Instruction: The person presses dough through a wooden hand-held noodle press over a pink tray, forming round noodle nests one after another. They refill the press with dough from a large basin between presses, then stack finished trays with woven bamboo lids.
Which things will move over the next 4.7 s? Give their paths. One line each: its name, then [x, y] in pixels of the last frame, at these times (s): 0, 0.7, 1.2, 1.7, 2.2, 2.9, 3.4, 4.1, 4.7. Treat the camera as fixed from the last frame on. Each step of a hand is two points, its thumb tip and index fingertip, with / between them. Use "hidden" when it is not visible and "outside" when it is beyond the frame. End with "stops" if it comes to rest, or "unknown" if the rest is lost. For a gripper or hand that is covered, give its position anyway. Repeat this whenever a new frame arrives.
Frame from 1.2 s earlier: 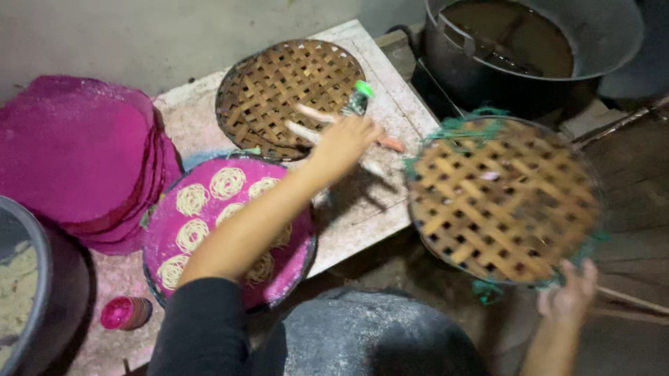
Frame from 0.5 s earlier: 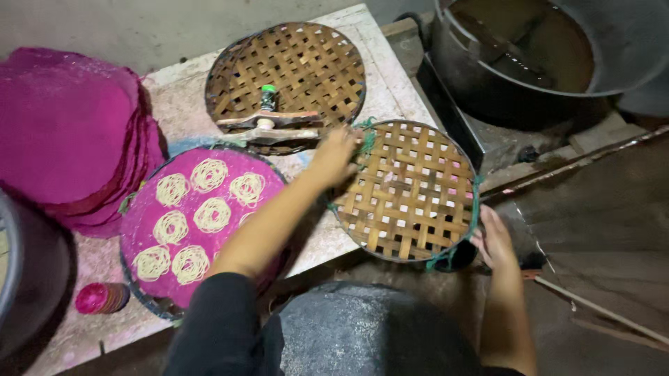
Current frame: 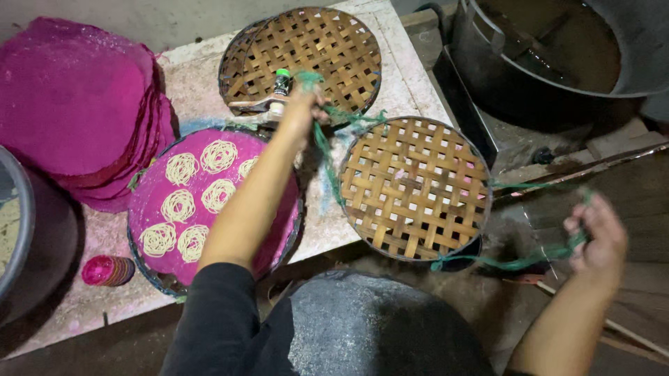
light woven bamboo tray with green strings: [415, 188] [407, 185] [402, 183] [402, 183] [402, 183] [402, 183] [402, 183] [402, 183] hidden
pink sheet with noodle nests: [209, 204] [209, 204] [209, 204] [209, 204] [209, 204] [220, 203] [223, 202] [221, 197] [413, 183]
left hand: [322, 83]/[327, 86] [246, 133]/[251, 110] [125, 228]/[109, 213] [110, 293]/[102, 281] [148, 239]/[138, 227] [155, 211]/[146, 207] [154, 194]/[142, 185] [159, 191]/[157, 172] [357, 157]/[351, 137]
right hand: [588, 206]/[585, 192] [600, 159]/[611, 149] [316, 191]/[313, 166] [350, 130]/[347, 124] [306, 183]/[304, 169] [281, 168]/[284, 163] [276, 171]/[280, 152] [283, 168]/[283, 136] [474, 170]/[497, 138]

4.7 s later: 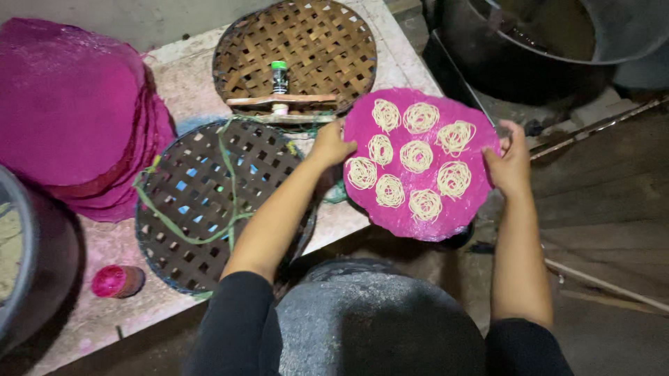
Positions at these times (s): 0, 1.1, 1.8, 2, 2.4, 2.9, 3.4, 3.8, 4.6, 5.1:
wooden noodle press with green cap: [280, 104] [280, 104] [280, 104] [280, 104] [280, 104] [280, 104] [280, 104] [280, 104] [276, 103] [256, 19]
small bright pink plastic cup: [109, 281] [109, 281] [90, 281] [123, 246] [370, 114] [400, 149] [384, 215] [489, 161] [466, 162] [466, 162]
small orange plastic cup: hidden hidden [94, 289] [123, 252] [362, 115] [388, 152] [376, 215] [383, 210] stops
small pale pink plastic cup: hidden hidden hidden [138, 252] [362, 118] stops
empty round pink sheet: [63, 104] [63, 104] [63, 104] [63, 104] [63, 104] [63, 104] [63, 104] [63, 104] [63, 104] [33, 110]
left hand: [362, 141]/[354, 122] [128, 311]/[91, 315] [137, 290]/[74, 279] [147, 289]/[79, 290] [142, 299]/[106, 292] [172, 260]/[145, 249] [214, 223]/[197, 207] [208, 233]/[194, 216] [193, 262]/[172, 251] [98, 159]/[77, 139]
right hand: [477, 142]/[497, 109] [236, 215]/[224, 208] [110, 299]/[73, 273] [139, 267]/[113, 243] [345, 120]/[363, 101] [381, 164]/[398, 136] [376, 232]/[391, 198] [461, 162]/[500, 150] [288, 123]/[280, 80] [263, 10]/[251, 13]

